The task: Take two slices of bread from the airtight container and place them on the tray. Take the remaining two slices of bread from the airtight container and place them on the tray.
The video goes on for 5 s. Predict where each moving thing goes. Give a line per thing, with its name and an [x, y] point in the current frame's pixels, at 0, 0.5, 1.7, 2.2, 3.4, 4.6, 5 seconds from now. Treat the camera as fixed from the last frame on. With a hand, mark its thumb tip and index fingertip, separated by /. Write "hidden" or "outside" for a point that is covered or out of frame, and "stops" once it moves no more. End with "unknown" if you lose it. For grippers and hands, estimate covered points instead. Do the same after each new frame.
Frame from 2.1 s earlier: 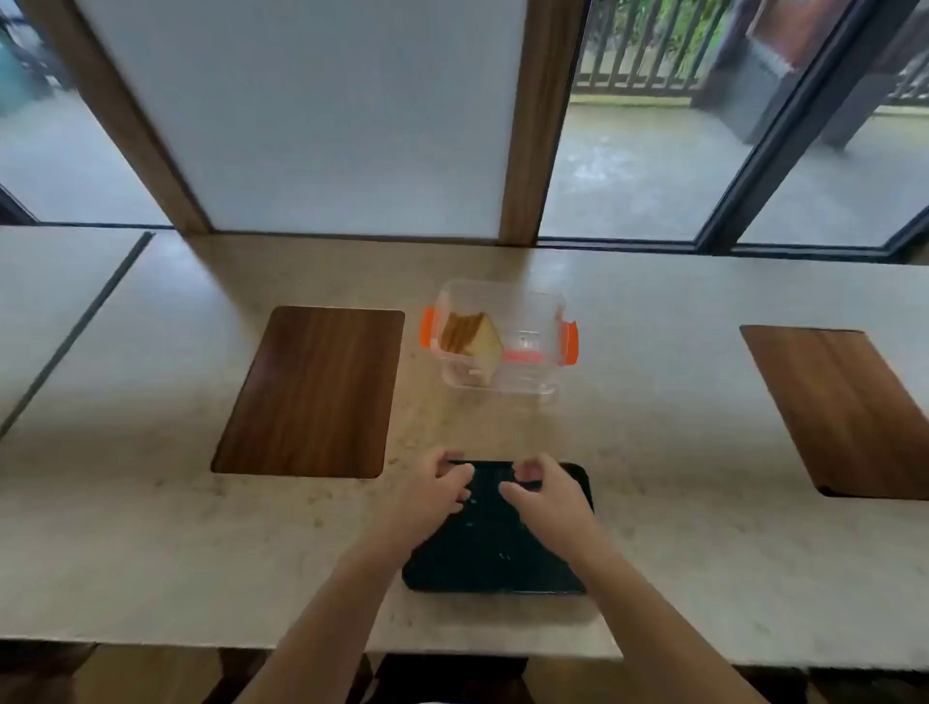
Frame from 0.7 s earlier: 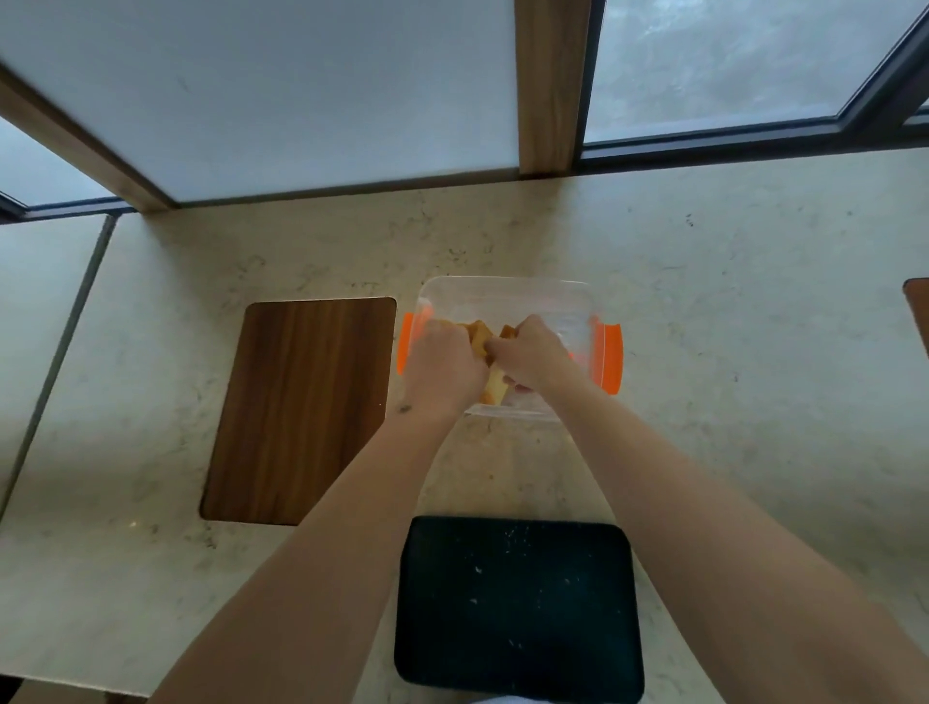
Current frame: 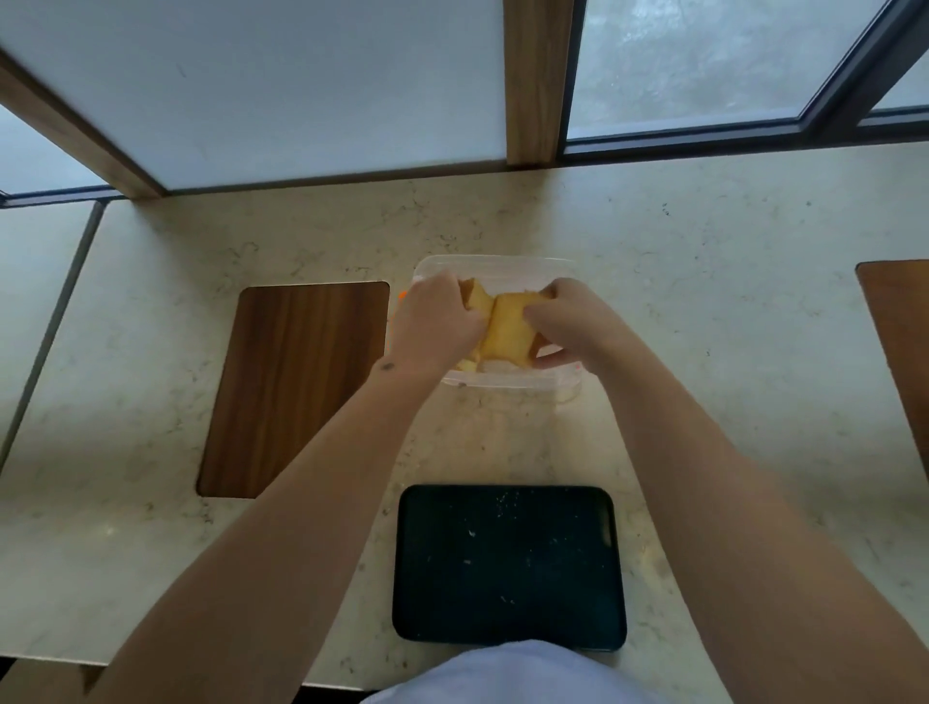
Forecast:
pale bread slice: [473, 312] [442, 527] [452, 530] [436, 525] stops
pale bread slice: [512, 328] [556, 527] [552, 580] [468, 582] [460, 589] stops
pale bread slice: hidden [457, 343] [457, 343] [457, 343] [455, 337] [520, 320] [570, 524]
brown bread heel slice: [432, 330] [432, 330] [432, 330] [432, 330] [439, 315] [449, 318] [460, 534]
left hand: [464, 303]/[462, 300] [411, 525]/[418, 502] [420, 518]/[419, 500] [409, 545]/[411, 532] [424, 327]/[421, 287] [440, 314]/[431, 329] [428, 538]/[433, 538]
right hand: [536, 320]/[525, 314] [584, 544]/[568, 504] [575, 600]/[565, 572] [488, 581]/[472, 559] [439, 324]/[453, 338] [544, 308]/[551, 295] [595, 513]/[596, 507]

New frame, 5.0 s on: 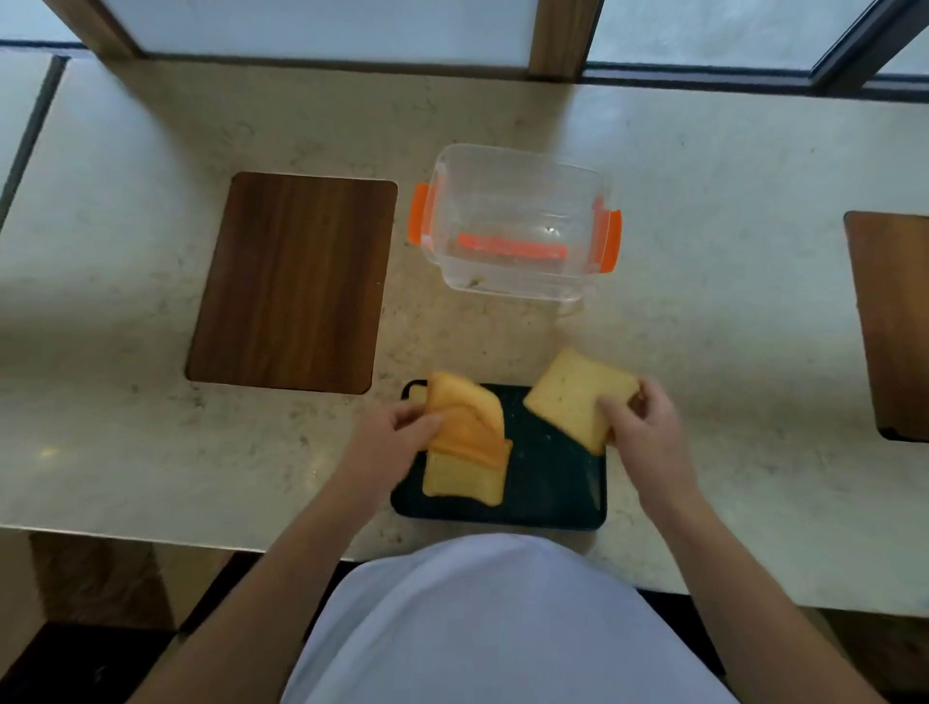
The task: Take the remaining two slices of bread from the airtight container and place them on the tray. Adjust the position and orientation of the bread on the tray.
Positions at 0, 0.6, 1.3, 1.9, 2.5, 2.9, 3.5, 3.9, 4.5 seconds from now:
pale bread slice: [582, 399] [529, 444] [479, 467] [498, 488] [449, 453] [426, 467] [445, 474] stops
brown bread heel slice: [466, 418] [464, 466] [368, 416] [589, 440] [576, 449] [558, 438] [561, 431] [564, 431] [574, 429]
left hand: [441, 413]/[445, 414] [432, 463]/[432, 463] [343, 420]/[347, 423] [579, 448]/[561, 440] [511, 474]/[517, 444] [486, 448]/[495, 421] [534, 446]/[517, 414] [538, 453]/[521, 432] [543, 454]/[534, 394]
right hand: [600, 398]/[602, 393] [549, 439]/[545, 424] [498, 460]/[499, 455] [610, 444]/[598, 448] [595, 444]/[594, 448] [578, 440]/[582, 441] [585, 450]/[591, 428] [582, 463]/[597, 434] [601, 456]/[605, 438]

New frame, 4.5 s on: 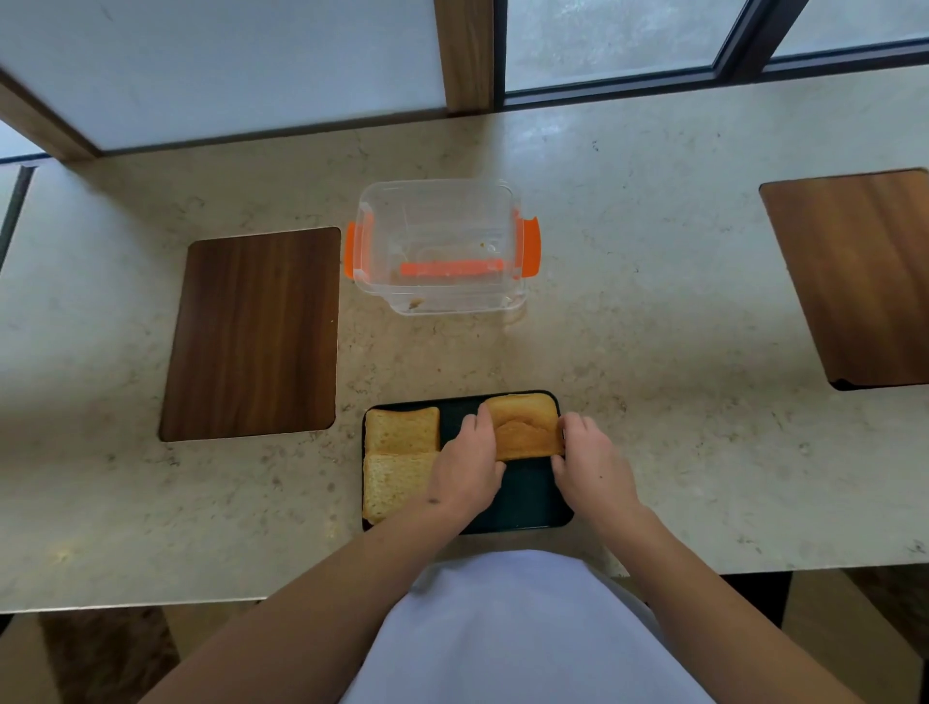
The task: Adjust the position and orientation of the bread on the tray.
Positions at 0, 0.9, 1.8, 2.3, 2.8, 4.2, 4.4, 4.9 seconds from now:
pale bread slice: [396, 486] [396, 486] [474, 492] [523, 476] [502, 468] [513, 485] [517, 492] [519, 498]
left hand: [501, 456]/[485, 400] [359, 485]/[352, 470] [450, 481]/[449, 477] [497, 464]/[492, 461] [475, 436]/[491, 435] [474, 460]/[467, 460] [497, 496]/[480, 470] [497, 509]/[473, 472]
right hand: [558, 450]/[560, 432] [480, 475]/[483, 452] [510, 468]/[516, 460] [552, 461]/[561, 457] [531, 456]/[549, 459] [540, 486]/[531, 478] [543, 511]/[536, 482] [551, 506]/[567, 472]

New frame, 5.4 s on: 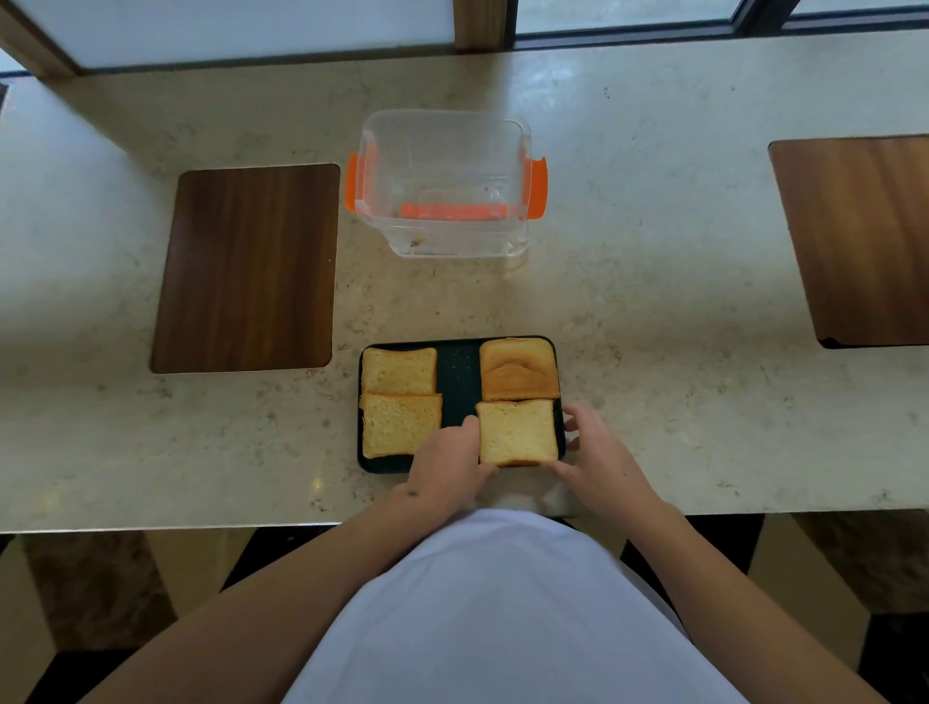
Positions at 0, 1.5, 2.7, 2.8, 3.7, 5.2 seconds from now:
pale bread slice: [399, 425] [400, 426] [508, 396] [511, 391] [511, 391] [399, 438]
left hand: [495, 460]/[477, 441] [370, 431]/[366, 423] [424, 406]/[414, 350] [416, 409]/[408, 351] [379, 401]/[359, 365] [379, 437]/[388, 446]
right hand: [540, 462]/[555, 409] [447, 411]/[459, 384] [531, 410]/[550, 404] [534, 409]/[567, 388] [428, 396]/[439, 376] [437, 430]/[446, 418]

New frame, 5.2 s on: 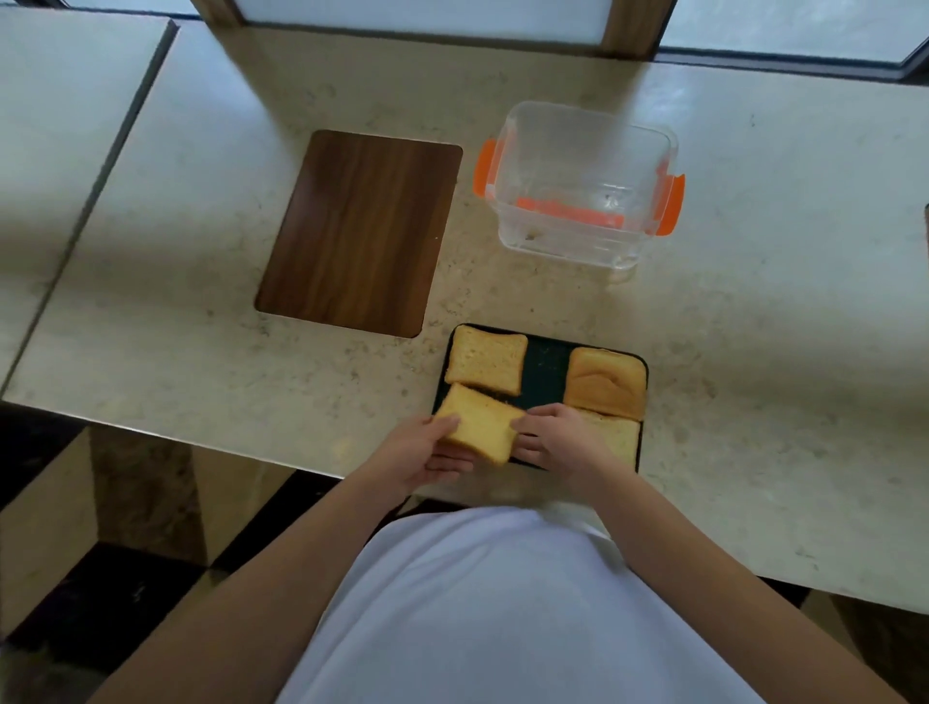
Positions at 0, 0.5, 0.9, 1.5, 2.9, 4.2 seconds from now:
left hand: [458, 418]/[463, 428] [472, 440]/[444, 434] [459, 437]/[429, 431] [472, 434]/[456, 372] [519, 421]/[524, 378] [543, 482]/[548, 424]
right hand: [516, 425]/[523, 415] [515, 423]/[525, 407] [508, 451]/[518, 427] [508, 431]/[520, 404] [552, 420]/[568, 373] [594, 491]/[600, 427]

